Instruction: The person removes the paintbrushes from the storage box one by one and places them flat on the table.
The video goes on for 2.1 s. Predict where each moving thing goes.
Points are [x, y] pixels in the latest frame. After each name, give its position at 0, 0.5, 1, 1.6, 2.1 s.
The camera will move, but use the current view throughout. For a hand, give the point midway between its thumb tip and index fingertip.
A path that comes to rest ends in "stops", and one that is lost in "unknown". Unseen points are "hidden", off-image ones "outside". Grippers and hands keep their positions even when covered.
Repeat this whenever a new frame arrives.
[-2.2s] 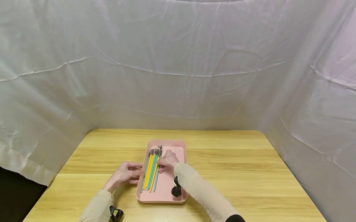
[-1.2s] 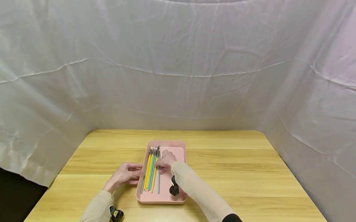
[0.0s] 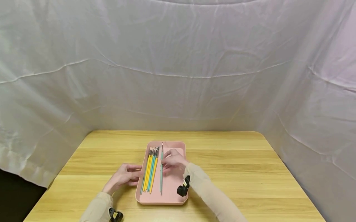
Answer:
teal paintbrush: [162, 168] [168, 168] [178, 168] [192, 171] [199, 173]
right hand: [162, 162] [167, 160] [177, 160] [191, 164] [198, 167]

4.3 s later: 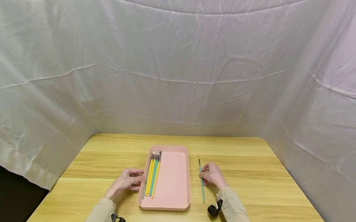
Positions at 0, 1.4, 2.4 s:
right hand: [202, 174] [201, 167] [185, 161]

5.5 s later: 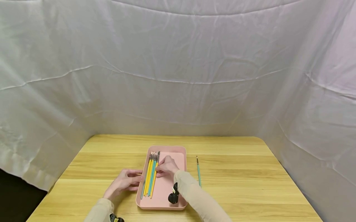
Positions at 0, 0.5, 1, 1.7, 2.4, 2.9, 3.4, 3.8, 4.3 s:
yellow flat paintbrush: [156, 174] [156, 174] [156, 174] [157, 173] [159, 172] [166, 174] [173, 175] [181, 175] [194, 175]
right hand: [157, 169] [156, 169] [156, 168] [158, 168] [160, 167] [166, 166] [174, 167] [182, 167] [194, 168]

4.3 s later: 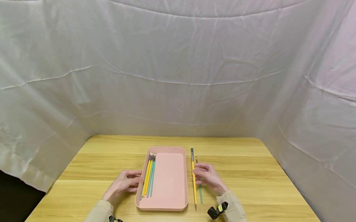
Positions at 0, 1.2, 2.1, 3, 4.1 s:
yellow flat paintbrush: [194, 176] [204, 177] [204, 178] [203, 178] [201, 178]
right hand: [194, 169] [203, 170] stops

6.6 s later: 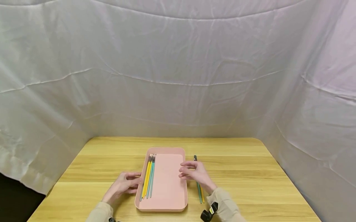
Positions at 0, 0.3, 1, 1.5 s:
right hand: [182, 167] [176, 167] [167, 164] [160, 165]

